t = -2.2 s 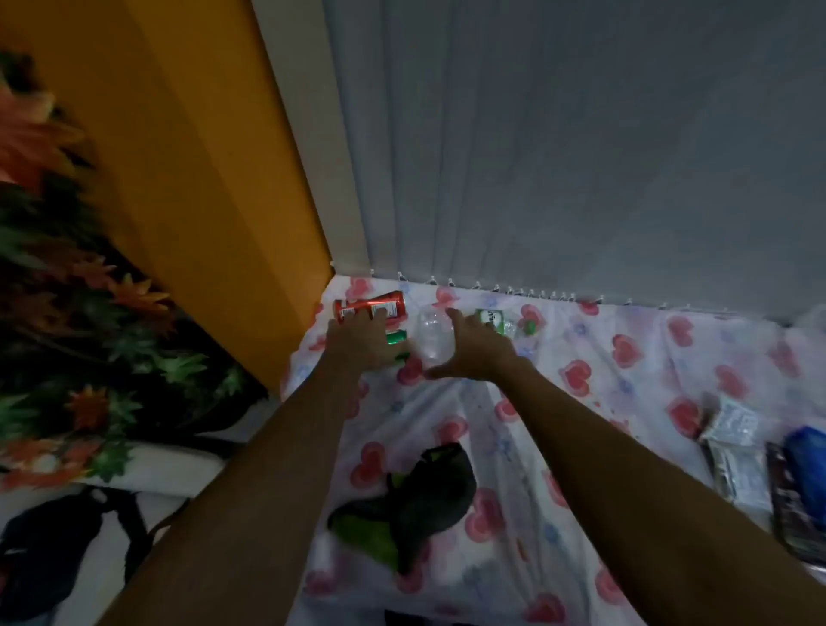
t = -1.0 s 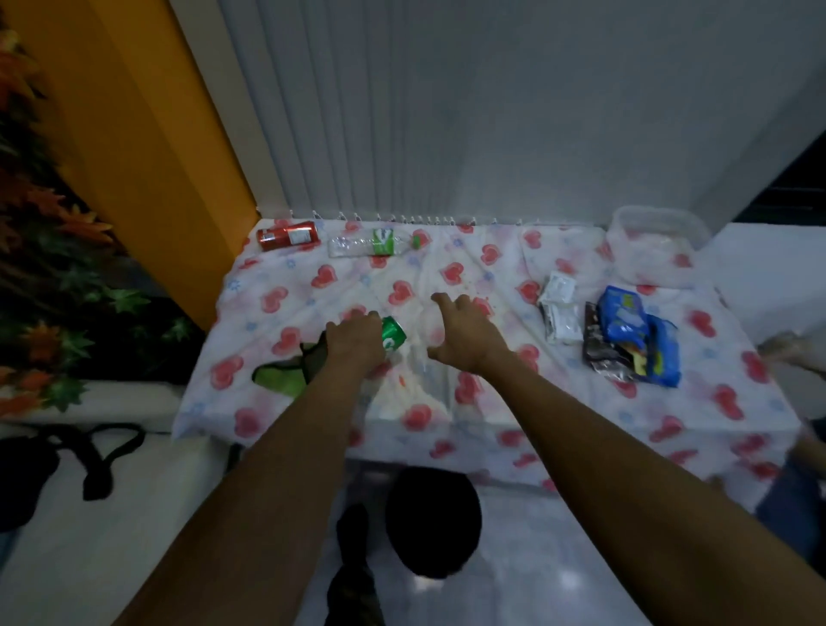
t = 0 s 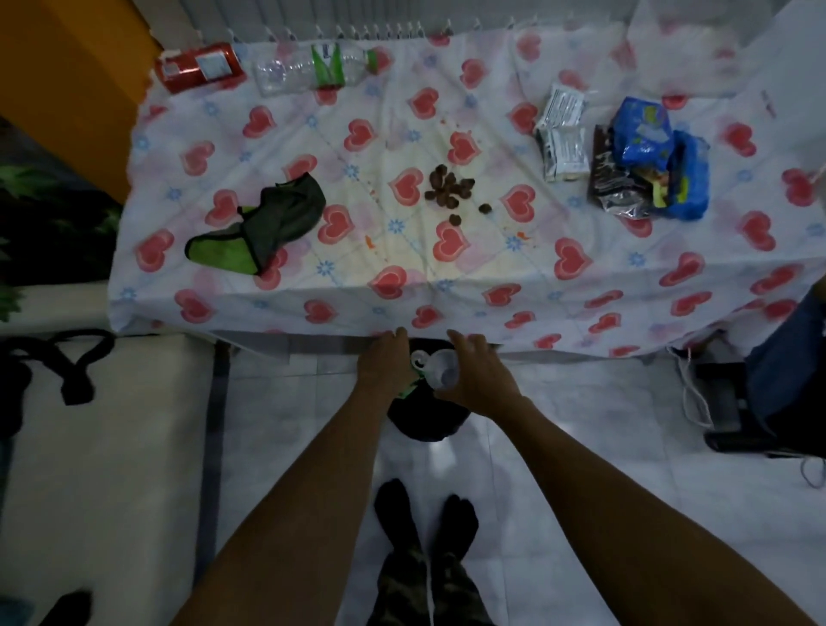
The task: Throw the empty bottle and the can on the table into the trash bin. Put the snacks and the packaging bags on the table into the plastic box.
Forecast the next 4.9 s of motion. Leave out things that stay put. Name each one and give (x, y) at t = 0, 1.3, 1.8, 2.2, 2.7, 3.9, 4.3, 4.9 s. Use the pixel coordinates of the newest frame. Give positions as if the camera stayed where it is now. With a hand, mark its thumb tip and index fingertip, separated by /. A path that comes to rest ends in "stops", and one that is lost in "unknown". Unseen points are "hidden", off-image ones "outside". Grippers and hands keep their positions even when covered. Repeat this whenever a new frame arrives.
red soda can: (200, 67) (200, 67) (185, 70) (206, 78) (261, 92) (415, 409) (414, 403) (424, 380)
clear bottle with green cap: (314, 68) (314, 68) (312, 67) (325, 91) (379, 106) (450, 426) (437, 412) (432, 401)
left hand: (414, 370)/(402, 341) (262, 41)/(233, 17) (227, 70)/(210, 47) (212, 73)/(202, 51) (271, 111)/(252, 70) (429, 394)/(404, 395) (425, 386)/(405, 394) (439, 339)/(413, 336)
right hand: (433, 397)/(452, 331) (278, 47)/(293, 2) (306, 76)/(304, 28) (316, 87)/(311, 56) (360, 103)/(370, 64) (432, 413)/(445, 422) (434, 395)/(444, 406) (453, 356)/(466, 351)

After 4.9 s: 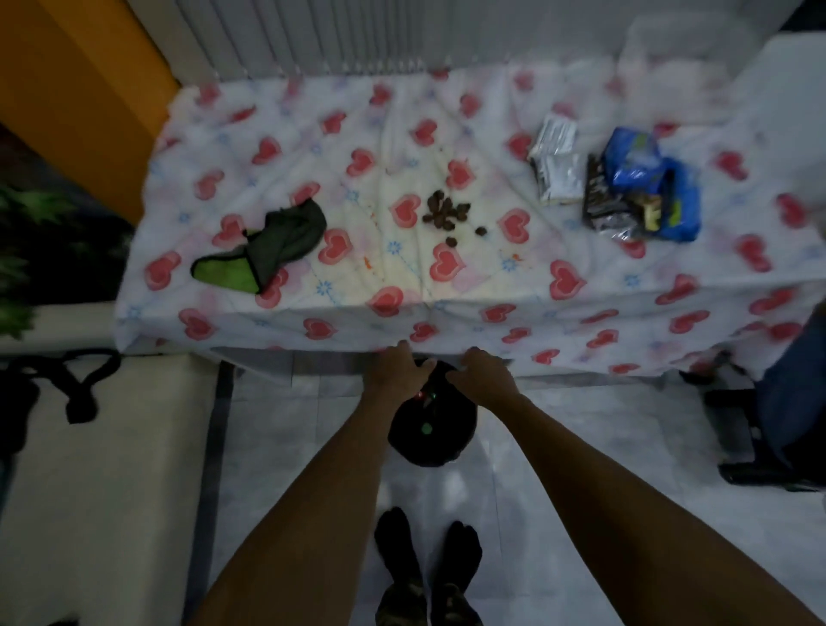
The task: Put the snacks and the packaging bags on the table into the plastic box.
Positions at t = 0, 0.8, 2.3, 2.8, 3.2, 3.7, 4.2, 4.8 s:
blue snack pack: (632, 160) (632, 160) (644, 118) (703, 46) (689, 88) stops
blue snack pack: (679, 200) (679, 200) (703, 178) (813, 36) (707, 24) (683, 71) stops
left hand: (434, 358)/(409, 356) (572, 151)/(515, 141) (671, 132)/(639, 96) (719, 61)/(711, 19) (701, 87)/(697, 61) (667, 53)/(665, 53) (579, 130)/(552, 120) (589, 177)/(552, 150)
right hand: (449, 375)/(462, 371) (593, 191)/(615, 177) (699, 163)/(721, 146) (800, 22)/outside (720, 28)/(730, 4) (682, 60)/(678, 55) (598, 133)/(601, 118) (597, 147)/(611, 117)

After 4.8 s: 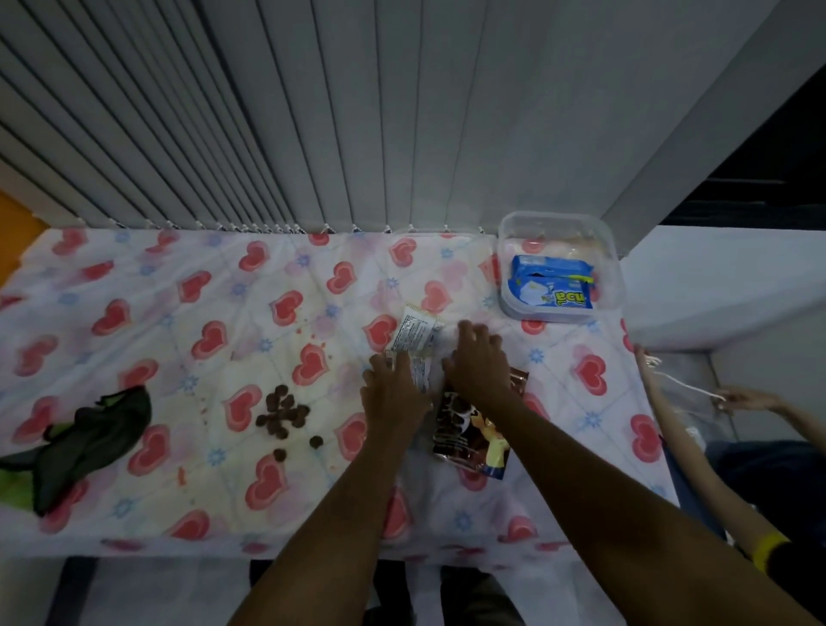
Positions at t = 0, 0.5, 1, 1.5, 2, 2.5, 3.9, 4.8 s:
silver snack packet: (414, 332) (410, 338) (552, 234) (554, 244) (558, 243) (567, 244) stops
silver snack packet: (414, 373) (385, 355) (498, 263) (541, 247) (536, 248) (525, 247) stops
brown Koko Krunch bag: (478, 423) (478, 423) (478, 423) (478, 423) (478, 423) (478, 423) (561, 256) (558, 276)
left hand: (434, 391)/(401, 354) (395, 375)/(365, 345) (514, 278)/(492, 244) (536, 256)/(552, 223) (530, 260)/(539, 240) (478, 351)/(471, 328) (574, 285)/(530, 284) (543, 294)/(543, 263)
right hand: (445, 358)/(463, 325) (428, 335)/(411, 312) (571, 257)/(580, 232) (574, 261)/(571, 229) (572, 270)/(570, 240) (517, 356)/(516, 329) (609, 244)/(606, 228) (567, 276)/(561, 260)

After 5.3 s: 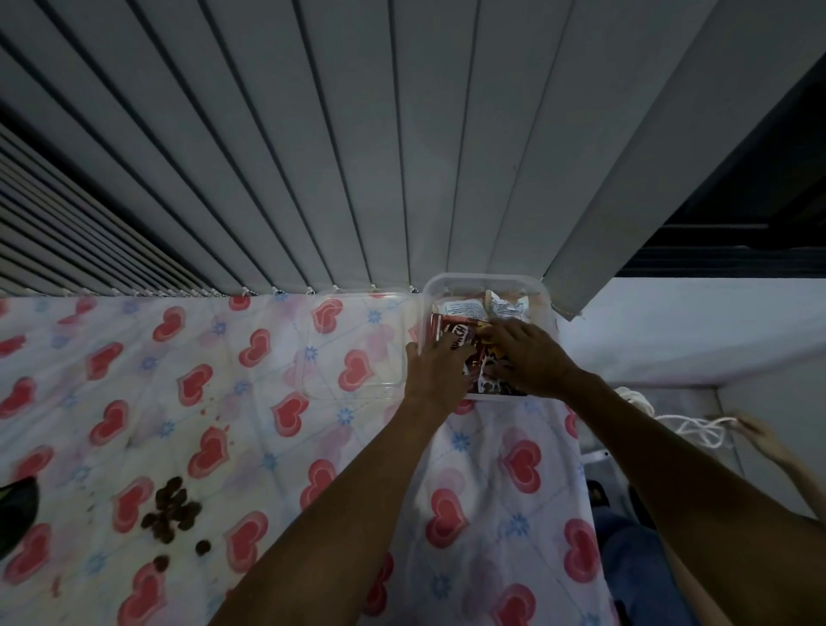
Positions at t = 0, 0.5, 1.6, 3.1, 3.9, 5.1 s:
clear plastic lid: (356, 345) (356, 345) (327, 352) (485, 334) stops
left hand: (470, 370)/(471, 346) (453, 346)/(435, 316) (259, 368)/(262, 358) (443, 315)/(436, 310) (440, 294)/(438, 295) (454, 340)/(429, 312)
right hand: (485, 370)/(485, 329) (471, 340)/(474, 308) (342, 385)/(351, 370) (548, 329)/(552, 329) (537, 339)/(549, 313) (513, 341)/(535, 314)

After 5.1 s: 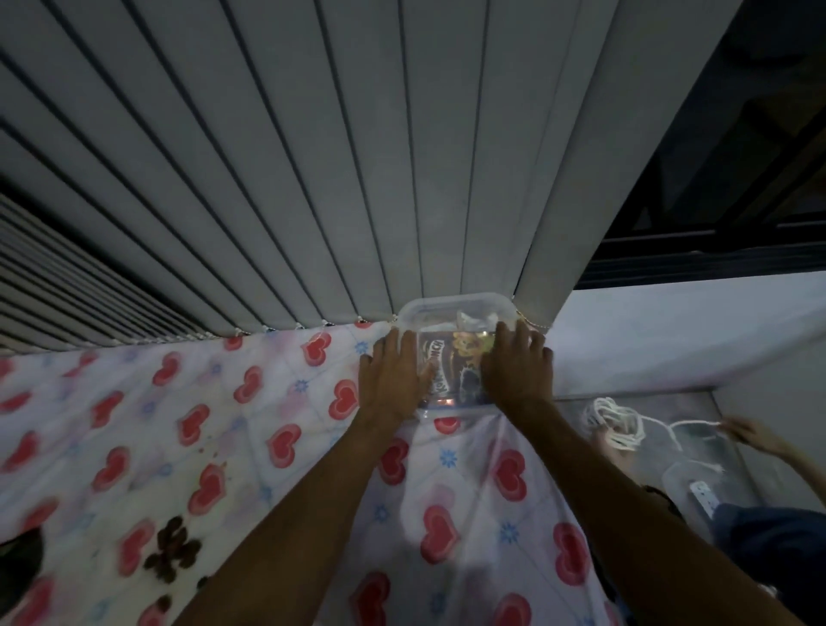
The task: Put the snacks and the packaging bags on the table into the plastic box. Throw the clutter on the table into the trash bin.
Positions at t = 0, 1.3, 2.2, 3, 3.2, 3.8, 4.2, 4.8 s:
left hand: (430, 359)/(407, 336) outside outside outside outside outside outside outside
right hand: (486, 356)/(505, 329) outside outside outside outside outside outside outside

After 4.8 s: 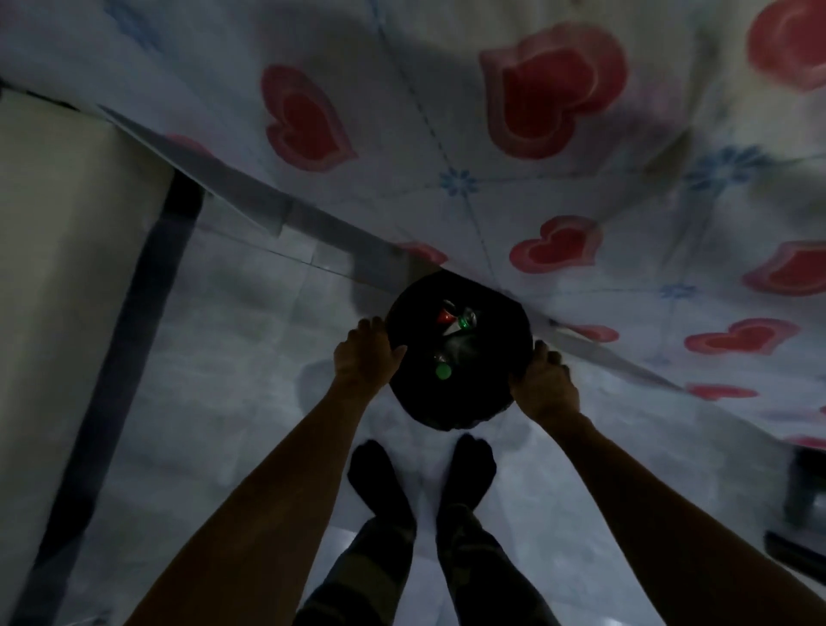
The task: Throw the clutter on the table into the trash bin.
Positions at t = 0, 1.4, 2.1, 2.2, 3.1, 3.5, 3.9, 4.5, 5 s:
black round trash bin: (458, 350) (300, 483) outside outside (345, 549) (682, 599) (662, 430) (679, 392) (678, 386)
green and gray cloth: outside outside outside outside outside outside outside outside (691, 114)
left hand: (404, 344)/(375, 325) outside unknown
right hand: (507, 375)/(540, 348) (549, 450)/(597, 449) unknown

